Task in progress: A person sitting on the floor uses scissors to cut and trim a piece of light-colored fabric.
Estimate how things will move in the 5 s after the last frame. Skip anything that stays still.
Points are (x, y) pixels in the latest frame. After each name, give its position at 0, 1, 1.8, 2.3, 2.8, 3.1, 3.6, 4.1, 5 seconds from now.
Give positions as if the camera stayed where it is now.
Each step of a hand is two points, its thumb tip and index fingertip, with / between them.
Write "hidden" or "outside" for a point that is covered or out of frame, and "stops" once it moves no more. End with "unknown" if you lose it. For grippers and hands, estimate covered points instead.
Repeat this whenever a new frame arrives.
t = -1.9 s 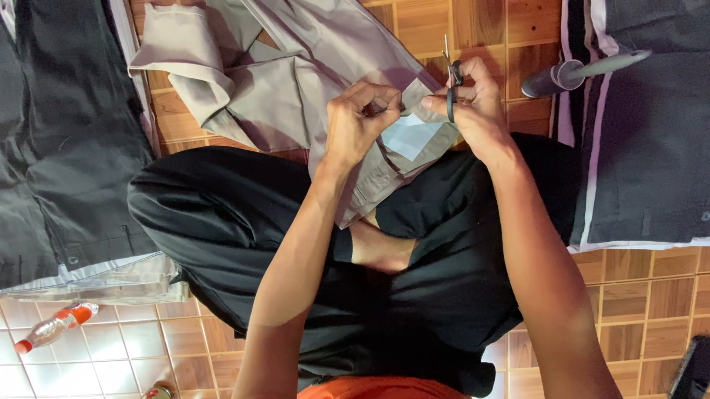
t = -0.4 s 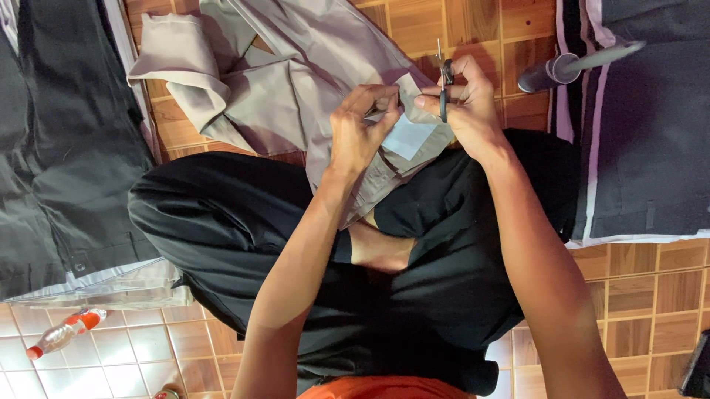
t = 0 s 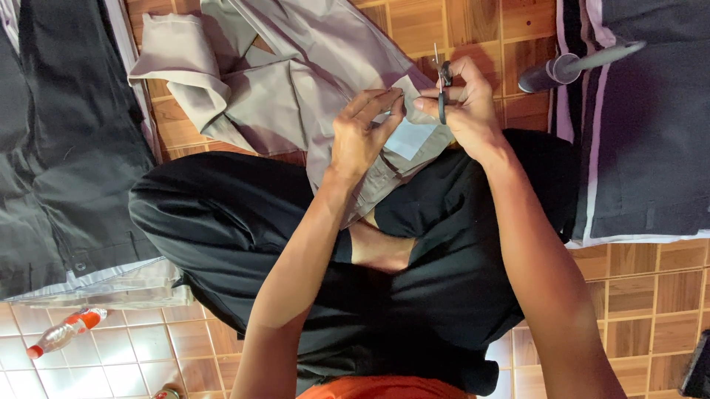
black-handled scissors: (442, 84) (442, 90) (434, 129) (435, 128) (435, 129) (434, 129) (434, 130) (429, 88) (431, 83)
right hand: (420, 108)/(442, 81) (424, 118)/(443, 106) (420, 136)/(445, 154) (419, 135)/(446, 152) (421, 135)/(447, 149) (420, 135)/(446, 152) (421, 137)/(448, 152) (415, 102)/(434, 89) (415, 99)/(435, 93)

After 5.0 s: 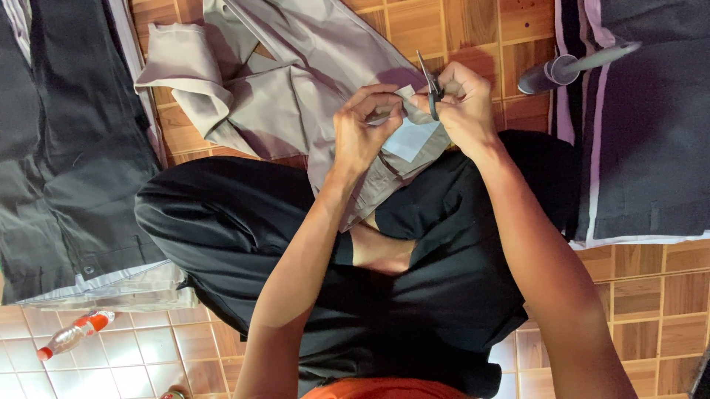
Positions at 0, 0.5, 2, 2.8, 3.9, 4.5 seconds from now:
black-handled scissors: (430, 86) (435, 88) (446, 130) (445, 85) (456, 77) (456, 98)
beige trousers: (316, 94) (316, 96) (314, 96) (317, 110) (330, 111) (312, 105)
left hand: (399, 115)/(398, 102) (396, 112)/(398, 103) (392, 109)/(394, 104) (393, 132)/(394, 118) (218, 381)/(203, 360) (344, 213)/(342, 189)
right hand: (415, 103)/(435, 96) (417, 114)/(432, 107) (424, 137)/(447, 140) (428, 112)/(451, 85) (439, 98)/(439, 94) (436, 123)/(455, 92)

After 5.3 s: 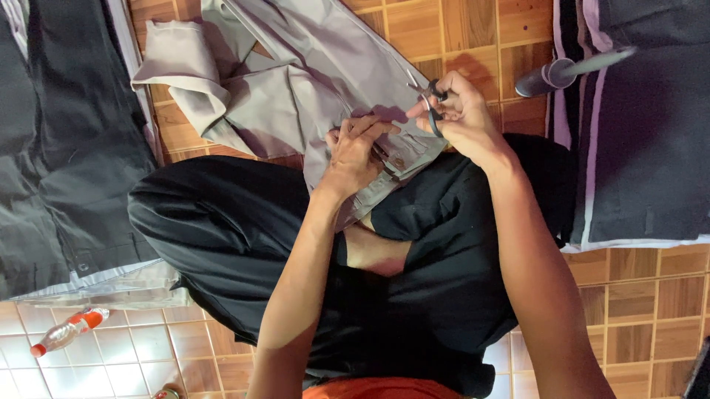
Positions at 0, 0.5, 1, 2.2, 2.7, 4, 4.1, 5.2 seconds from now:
left hand: (374, 163)/(396, 131) (398, 122)/(390, 105) (403, 123)/(399, 108) (402, 123)/(397, 113) (401, 124)/(398, 115) stops

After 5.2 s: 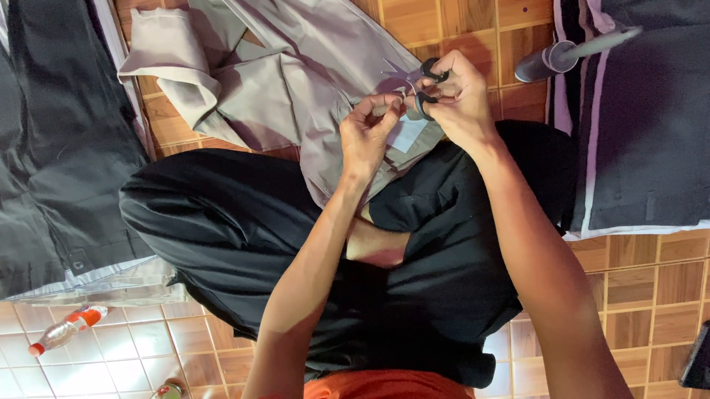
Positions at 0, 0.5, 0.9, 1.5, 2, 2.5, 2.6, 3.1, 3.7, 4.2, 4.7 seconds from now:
black-handled scissors: (418, 84) (432, 73) (431, 73) (429, 77) (429, 78) (426, 78) (426, 77) (425, 79) (419, 87) stops
left hand: (397, 111)/(398, 102) (403, 116)/(403, 105) (398, 111)/(398, 104) (394, 111)/(397, 102) (401, 109)/(399, 103) (415, 119)/(402, 104) (407, 116)/(402, 106) (396, 108)/(398, 103) (392, 105)/(393, 101) (387, 103)/(392, 103) (400, 108)/(397, 105)

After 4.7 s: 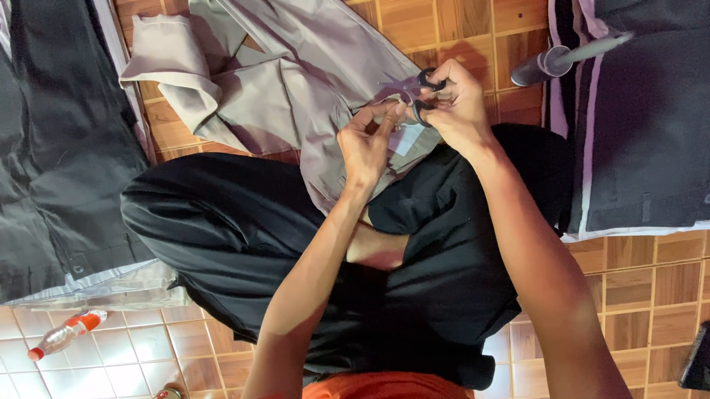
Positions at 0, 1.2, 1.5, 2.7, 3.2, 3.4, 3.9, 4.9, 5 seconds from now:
black-handled scissors: (416, 94) (417, 92) (417, 91) (419, 92) (419, 92) (421, 91) (421, 91) (429, 125) (430, 125)
right hand: (413, 114)/(433, 85) (413, 114)/(433, 84) (413, 113)/(433, 86) (414, 114)/(434, 86) (414, 115)/(436, 86) (415, 111)/(436, 87) (413, 121)/(434, 103) (417, 137)/(452, 155) (417, 138)/(453, 154)

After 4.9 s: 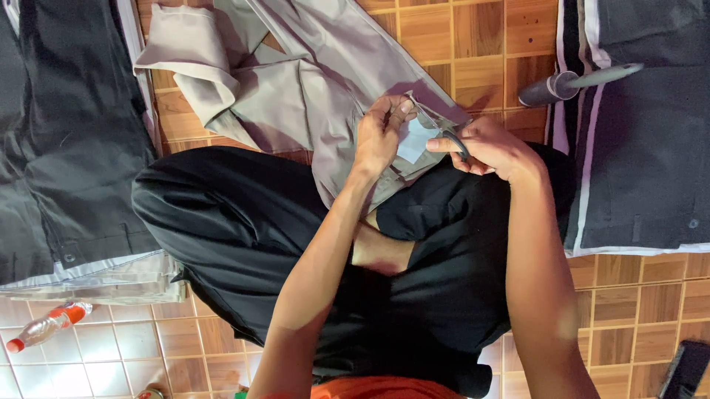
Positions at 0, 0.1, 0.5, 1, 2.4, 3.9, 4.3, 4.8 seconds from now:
black-handled scissors: (443, 132) (443, 132) (444, 131) (444, 131) (440, 125) (448, 92) (440, 99) (445, 93)
left hand: (406, 105)/(411, 106) (405, 104)/(411, 105) (411, 106)/(414, 108) (410, 107)/(414, 109) (412, 110)/(415, 110) (419, 115)/(419, 108) (421, 122)/(417, 109) (413, 118)/(410, 107)
right hand: (430, 143)/(462, 162) (431, 144)/(463, 162) (431, 144)/(462, 160) (430, 143)/(464, 157) (426, 142)/(458, 155) (436, 111)/(452, 103) stops

